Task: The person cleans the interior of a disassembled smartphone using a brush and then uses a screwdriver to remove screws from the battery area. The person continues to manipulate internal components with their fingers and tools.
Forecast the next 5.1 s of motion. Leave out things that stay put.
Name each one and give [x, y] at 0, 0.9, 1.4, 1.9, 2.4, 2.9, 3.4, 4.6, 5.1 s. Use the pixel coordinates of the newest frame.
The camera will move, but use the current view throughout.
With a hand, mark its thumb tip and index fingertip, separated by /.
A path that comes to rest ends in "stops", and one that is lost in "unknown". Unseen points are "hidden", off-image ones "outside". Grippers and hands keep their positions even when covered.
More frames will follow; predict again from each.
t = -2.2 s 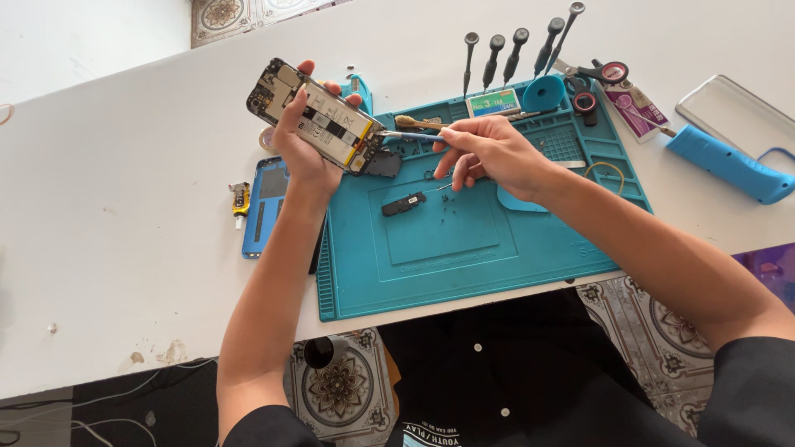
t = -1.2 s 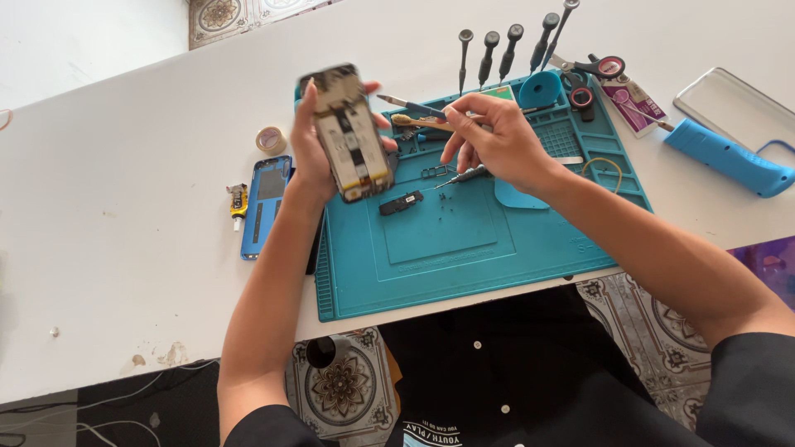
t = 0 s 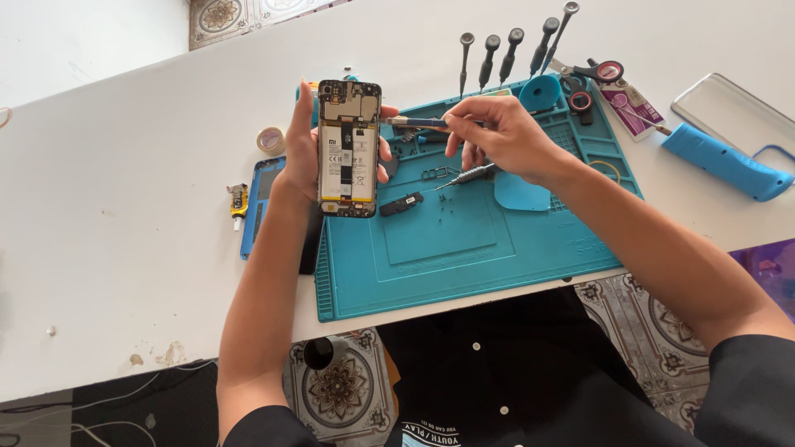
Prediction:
disassembled smartphone: [349, 148] [328, 124] [330, 126] [341, 133] [348, 137] [353, 141] [352, 140] [371, 180] [355, 159]
blue-handled pry tool: [425, 123] [427, 156] [449, 149] [475, 148] [467, 148] [443, 167] [442, 164] [464, 139] [453, 150]
silver precision screwdriver: [472, 175] [472, 175] [472, 175] [471, 175] [441, 162] [434, 181] [433, 178] [457, 159] [451, 165]
left hand: [302, 88]/[394, 113] [277, 81]/[351, 77] [275, 81]/[348, 77] [325, 91]/[363, 89] [348, 103]/[372, 100] [351, 105]/[374, 103] [350, 106]/[374, 102] [393, 144]/[405, 167] [357, 120]/[384, 135]
right hand: [452, 122]/[444, 130] [439, 154]/[437, 152] [453, 120]/[456, 135] [470, 189]/[479, 165] [462, 170]/[460, 159] [429, 185]/[441, 179] [427, 182]/[439, 175] [452, 165]/[457, 157] [440, 174]/[445, 163]

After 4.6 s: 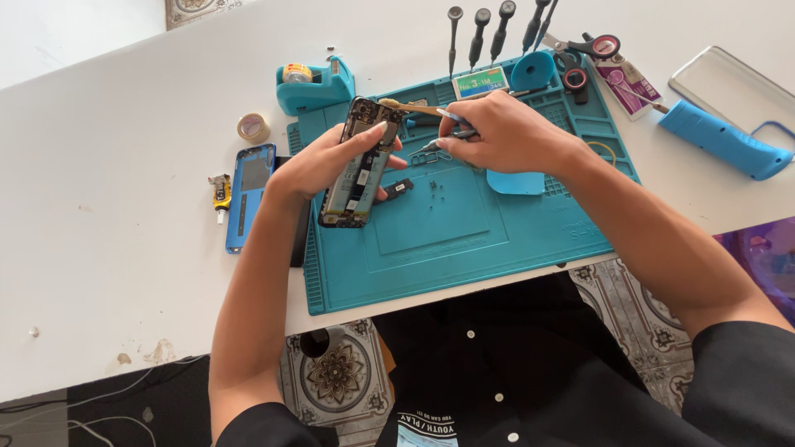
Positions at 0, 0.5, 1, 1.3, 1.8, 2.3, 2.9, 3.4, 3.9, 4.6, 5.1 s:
disassembled smartphone: [359, 164] [342, 143] [332, 128] [335, 130] [336, 130] [344, 127] [346, 126] [343, 126] [339, 128] [331, 130] [329, 126]
blue-handled pry tool: [455, 119] [444, 131] [428, 162] [428, 157] [428, 153] [435, 161] [440, 157] [434, 163] [430, 164] [414, 168] hidden
silver precision screwdriver: [447, 140] [441, 147] [422, 172] [422, 166] [419, 164] [424, 167] [427, 166] [423, 169] [419, 169] [409, 171] [403, 178]
left hand: [381, 126]/[394, 149] [342, 101]/[371, 117] [337, 90]/[354, 93] [342, 95]/[357, 96] [346, 94]/[361, 98] [356, 89]/[369, 106] [356, 90]/[373, 109] [350, 87]/[369, 92] [344, 88]/[363, 92] [332, 92]/[351, 98] [329, 87]/[352, 94]
right hand: [442, 147]/[447, 138] [431, 156]/[436, 145] [420, 182]/[418, 170] [412, 176]/[419, 165] [413, 172]/[419, 163] [415, 174]/[436, 173] [414, 168]/[418, 164] [414, 183]/[405, 168] [409, 179]/[413, 169] [399, 183]/[407, 167] [414, 179]/[399, 171]

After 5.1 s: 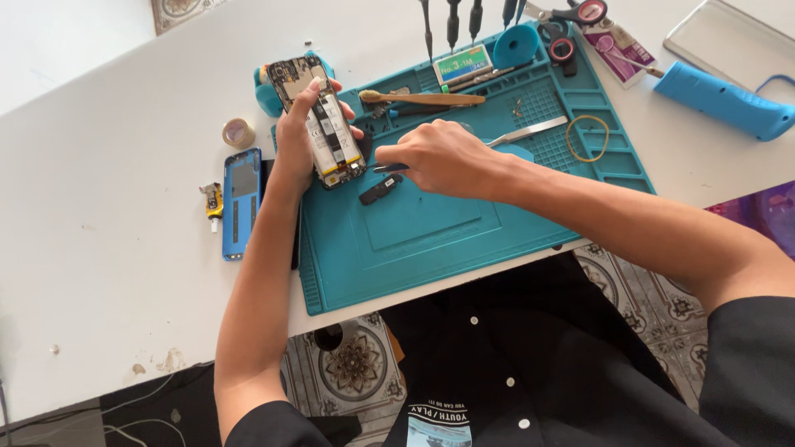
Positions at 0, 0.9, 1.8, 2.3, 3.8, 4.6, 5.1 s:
disassembled smartphone: [317, 120] [320, 122] [320, 123] [321, 122] [332, 154] [343, 160] [321, 128]
blue-handled pry tool: hidden hidden hidden hidden [434, 119] [444, 100] [443, 105]
silver precision screwdriver: [395, 168] [402, 155] [407, 155] [409, 150] [441, 133] [439, 123] [434, 121]
left hand: [312, 81]/[337, 86] [314, 81]/[338, 88] [314, 84]/[338, 89] [317, 82]/[339, 88] [329, 100]/[370, 129] [343, 106]/[380, 141] [322, 89]/[344, 92]
right hand: [407, 167]/[391, 161] [392, 177]/[389, 125] [400, 181]/[394, 125] [407, 165]/[411, 149] [421, 146]/[461, 146] [426, 128]/[453, 116] [432, 133]/[439, 115]

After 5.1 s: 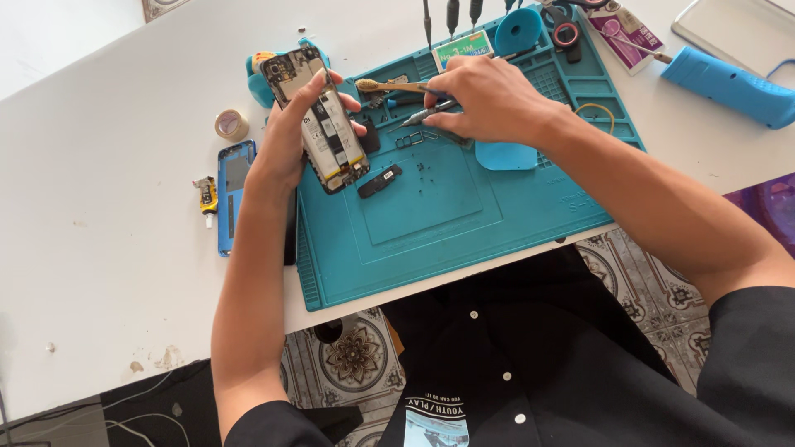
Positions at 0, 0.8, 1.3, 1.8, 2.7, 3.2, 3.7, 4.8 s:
disassembled smartphone: [317, 119] [323, 118] [325, 115] [328, 115] [332, 124] [344, 129] [328, 124] [327, 125]
blue-handled pry tool: [441, 94] hidden hidden hidden hidden hidden [418, 149] [401, 164]
small charging circuit board: hidden [364, 170] [366, 168] [365, 172] [370, 181] [377, 183] [367, 175] [366, 178]
left hand: [316, 79]/[339, 81] [330, 78]/[339, 84] [335, 77]/[345, 86] [342, 77]/[346, 78] [316, 74]/[358, 77] [336, 83]/[371, 89] [304, 72]/[353, 80] [304, 73]/[354, 81]
right hand: [430, 124]/[437, 105] [376, 198]/[357, 178] [378, 182]/[363, 173] [378, 180]/[378, 173] [383, 191]/[383, 161] [390, 191]/[389, 167] [388, 169]/[386, 159] [394, 176]/[390, 162]

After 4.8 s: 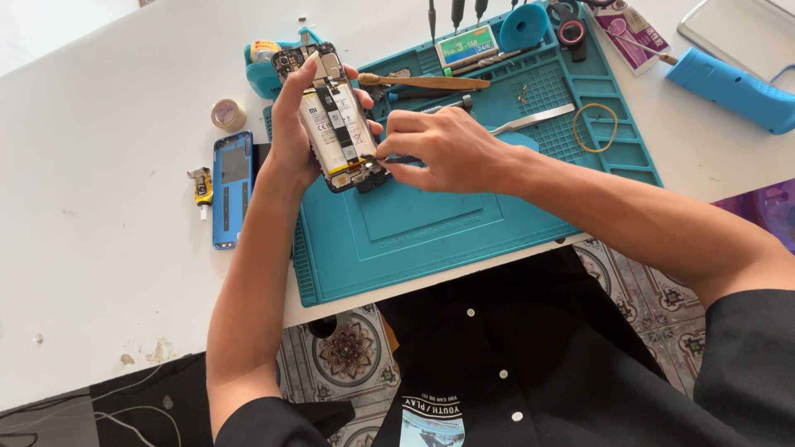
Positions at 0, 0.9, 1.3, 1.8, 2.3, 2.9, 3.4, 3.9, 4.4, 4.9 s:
blue-handled pry tool: [400, 159] [414, 142] [409, 168] [406, 170] [410, 155] [414, 163] [423, 168] [427, 165] [423, 178] [420, 142]
small charging circuit board: [365, 173] [364, 169] [364, 170] [372, 178] [373, 179] [376, 178] [372, 183] [365, 193] [381, 182] [385, 177]
left hand: [304, 64]/[355, 74] [301, 61]/[353, 73] [299, 61]/[352, 71] [305, 65]/[357, 73] [316, 66]/[361, 76] [310, 64]/[359, 72] [293, 67]/[356, 68] [260, 79]/[352, 76] [282, 77]/[354, 74] [301, 72]/[360, 68]
right hand: [393, 171]/[390, 157] [388, 160]/[393, 153] [391, 176]/[385, 169] [376, 199]/[369, 162] [385, 167]/[380, 155] [386, 180]/[385, 166] [392, 172]/[391, 169] [398, 169]/[393, 165] [389, 214]/[387, 169] [394, 146]/[402, 144]

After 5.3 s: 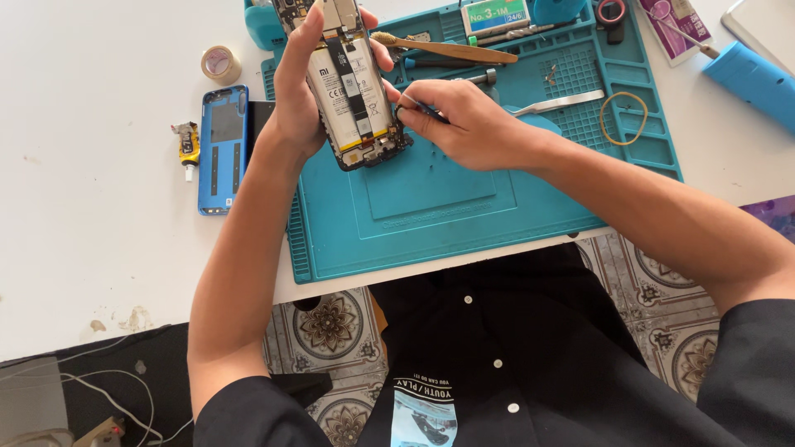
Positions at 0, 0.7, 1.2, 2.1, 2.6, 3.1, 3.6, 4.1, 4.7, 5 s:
disassembled smartphone: [340, 79] [325, 68] [324, 67] [319, 67] [322, 63] [330, 61] stops
blue-handled pry tool: [429, 110] [453, 108] [422, 206] [427, 128] [467, 46] [447, 99] [451, 90] [480, 25] [466, 51] [471, 34]
wooden toothbrush: [447, 50] [447, 50] [447, 50] [447, 50] [443, 46] [413, 115] [409, 107] [425, 12] [410, 54] [416, 32]
small charging circuit board: [389, 147] [405, 131] [399, 215] [402, 197] stops
left hand: [306, 14]/[369, 21] [281, 2]/[348, 8] [284, 11]/[349, 13] [278, 6]/[350, 11] [267, 4]/outside outside outside outside outside outside
right hand: [401, 118]/[411, 121] [415, 125]/[418, 123] [407, 218]/[410, 210] [419, 139]/[425, 131] [462, 58]/[468, 39] [444, 110]/[431, 106] [431, 106]/[432, 99] [454, 25]/[464, 28] [435, 61]/[444, 63] [440, 42]/[457, 49]

